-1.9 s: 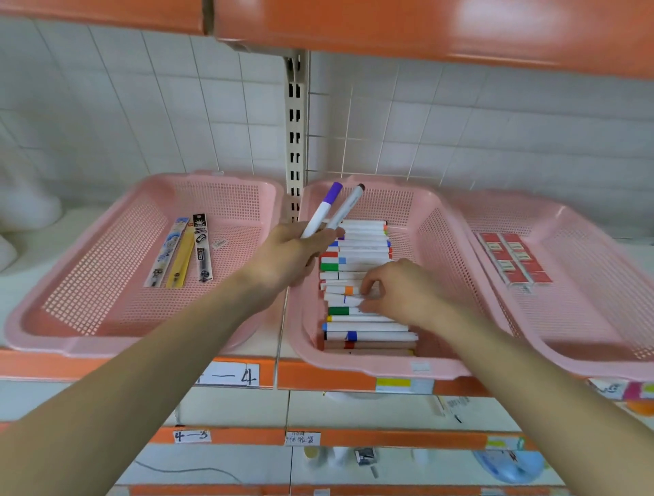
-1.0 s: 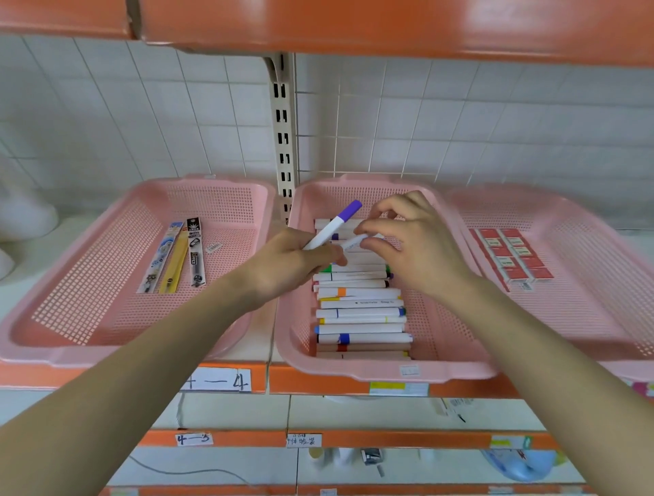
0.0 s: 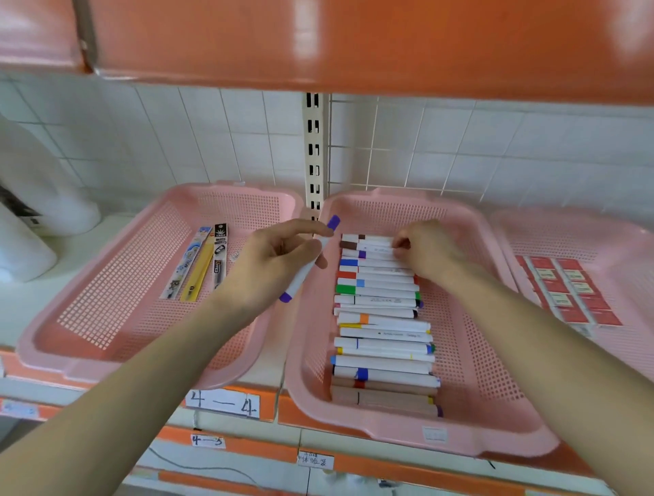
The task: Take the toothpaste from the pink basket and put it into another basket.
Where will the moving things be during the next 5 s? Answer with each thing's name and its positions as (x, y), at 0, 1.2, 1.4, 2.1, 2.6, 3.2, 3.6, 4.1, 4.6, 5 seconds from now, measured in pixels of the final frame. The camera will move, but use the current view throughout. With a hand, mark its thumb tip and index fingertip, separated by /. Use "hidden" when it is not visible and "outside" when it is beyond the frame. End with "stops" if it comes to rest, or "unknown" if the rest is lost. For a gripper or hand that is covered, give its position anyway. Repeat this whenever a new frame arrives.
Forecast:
left hand: (315, 240)/(332, 229) (386, 262)/(377, 230) (387, 273)/(372, 239) (395, 253)/(386, 226) (406, 294)/(384, 259) (468, 459)/(416, 346) outside/(565, 374) outside outside outside
right hand: (398, 249)/(392, 252) (422, 252)/(406, 253) (401, 269)/(394, 263) (411, 238)/(411, 242) (454, 288)/(457, 269) (615, 440)/(613, 362) outside outside outside outside

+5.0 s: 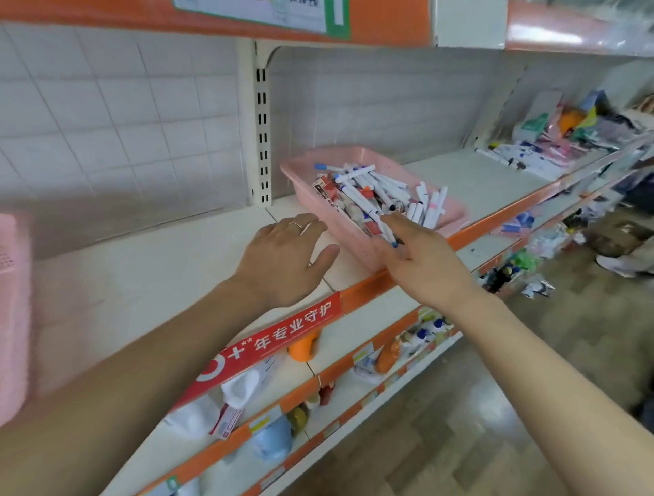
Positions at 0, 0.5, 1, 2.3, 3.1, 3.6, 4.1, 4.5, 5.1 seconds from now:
small red and white eraser: hidden hidden hidden hidden (427, 175) (433, 172) (424, 165) (415, 176) (421, 162)
small red and white eraser: hidden hidden hidden hidden (399, 192) (403, 183) (393, 173) (389, 182) (382, 173)
small red and white eraser: hidden hidden hidden (377, 225) (379, 210) (375, 202) (377, 207) (386, 207) (381, 202)
left hand: (336, 246)/(320, 229) (369, 219)/(344, 215) (388, 229)/(359, 209) (368, 208)/(376, 216) (385, 184)/(381, 188) (381, 189)/(385, 190) (380, 180)/(382, 190) (385, 175)/(388, 196) (381, 165)/(382, 180)
right hand: (376, 239)/(378, 220) (408, 222)/(388, 210) (408, 223)/(385, 215) (403, 229)/(392, 229) (409, 185)/(401, 183) (413, 172)/(402, 173) (404, 167)/(399, 164) (393, 176)/(389, 174) (400, 161)/(395, 159)

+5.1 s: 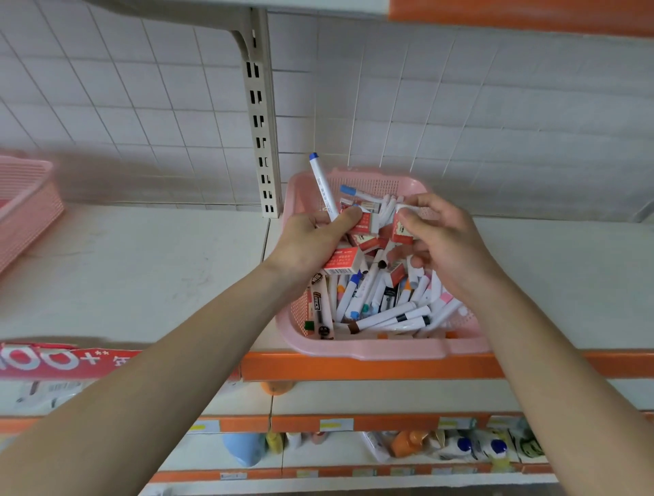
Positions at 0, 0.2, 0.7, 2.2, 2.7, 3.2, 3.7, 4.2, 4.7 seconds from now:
white marker with blue end: (325, 188) (271, 176) outside outside outside outside outside outside outside
small red and white eraser: (405, 225) (371, 209) (99, 210) outside outside outside stops
small red and white eraser: (363, 222) (334, 210) (105, 206) outside outside outside outside outside outside
small red and white eraser: (366, 241) (321, 231) outside outside outside outside outside outside outside
small red and white eraser: (342, 261) (296, 255) outside outside outside outside outside outside outside
left hand: (359, 211)/(363, 231) (307, 199)/(317, 225) outside outside outside outside outside outside outside
right hand: (400, 212)/(397, 209) (362, 211)/(349, 191) (2, 230)/outside outside outside outside outside outside outside

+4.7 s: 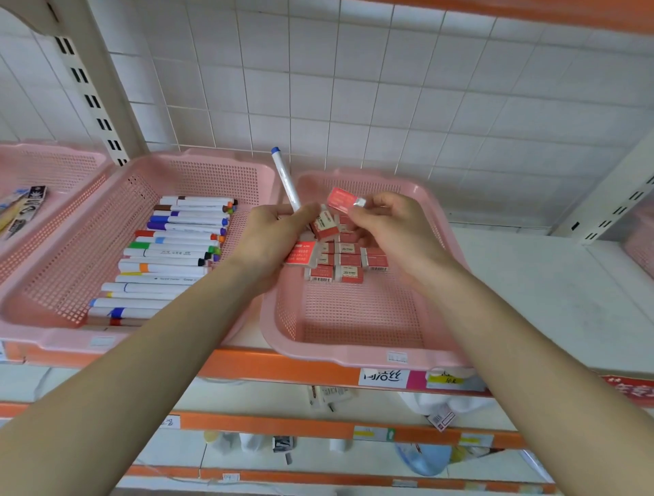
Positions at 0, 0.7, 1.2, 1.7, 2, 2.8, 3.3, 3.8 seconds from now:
white marker with blue end: (287, 181) (290, 183) (292, 183) (293, 183) (293, 184) (281, 181) (272, 187) (242, 176)
small red and white eraser: (345, 200) (377, 277) (377, 274) hidden hidden (371, 275) stops
small red and white eraser: (325, 223) (324, 226) (324, 226) (325, 227) (325, 228) (324, 218) (348, 239) (325, 252)
small red and white eraser: (301, 254) (303, 257) (304, 256) (306, 257) (306, 258) (307, 250) (307, 262) (250, 251)
left hand: (319, 208)/(322, 226) (318, 209)/(321, 228) (320, 211)/(322, 226) (320, 212)/(321, 227) (320, 211)/(323, 226) (313, 206)/(318, 223) (294, 205)/(310, 232) (266, 210)/(267, 227)
right hand: (350, 211)/(351, 211) (373, 280)/(376, 267) (384, 282)/(377, 275) (345, 274)/(343, 270) (333, 273)/(334, 262) (335, 210)/(329, 216) (348, 239)/(344, 231) (333, 252)/(330, 243)

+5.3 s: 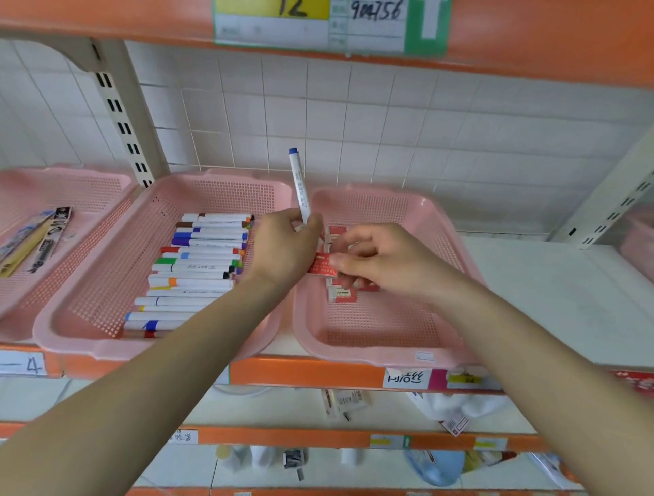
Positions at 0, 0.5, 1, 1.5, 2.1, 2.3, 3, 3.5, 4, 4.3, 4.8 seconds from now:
white marker with blue end: (300, 186) (283, 187) (298, 200) (317, 206) (332, 194) (318, 203) (334, 216) (332, 217) (327, 217) (255, 218) hidden
small red and white eraser: (325, 265) (369, 271) (375, 301) (368, 294) (368, 294) (368, 294) (368, 294) (368, 294) (368, 294) (368, 294) hidden
small red and white eraser: hidden (305, 236) (312, 251) (331, 255) (353, 256) (378, 257) (402, 296) (396, 299) (386, 295) (386, 295) hidden
left hand: (312, 214)/(321, 236) (302, 217)/(310, 229) (313, 230)/(320, 243) (328, 232)/(335, 245) (346, 218)/(350, 236) (327, 209)/(333, 231) (341, 221)/(344, 247) (340, 221)/(343, 247) (331, 227)/(327, 252) (247, 231)/(245, 235) (179, 248)/(187, 239)
right hand: (331, 258)/(330, 259) (371, 281)/(374, 270) (386, 312)/(387, 306) (370, 290)/(375, 290) (354, 263)/(353, 257) (376, 258)/(368, 257) (397, 302)/(396, 283) (398, 307)/(395, 299) (375, 291)/(372, 285) (320, 231)/(316, 204) (239, 237)/(232, 218)

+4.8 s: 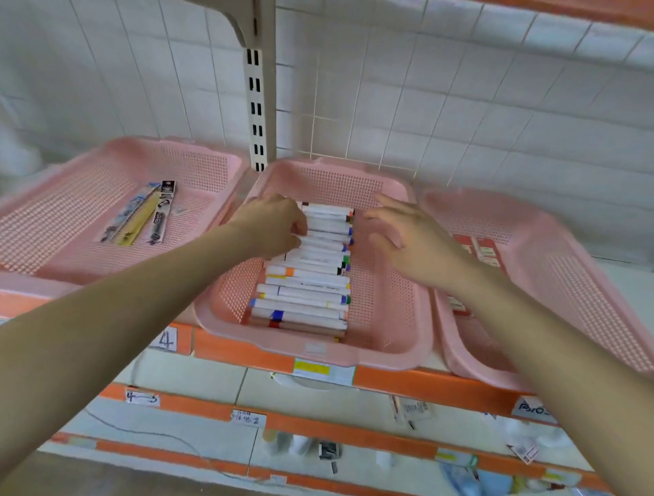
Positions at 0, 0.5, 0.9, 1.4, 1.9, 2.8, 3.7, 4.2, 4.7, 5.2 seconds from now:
left hand: (299, 238)/(304, 230) (305, 230)/(306, 227) (366, 233)/(354, 218) outside/(611, 334) outside outside outside outside outside outside
right hand: (373, 236)/(362, 215) (377, 224)/(372, 206) (416, 239)/(421, 209) outside outside outside outside outside outside outside

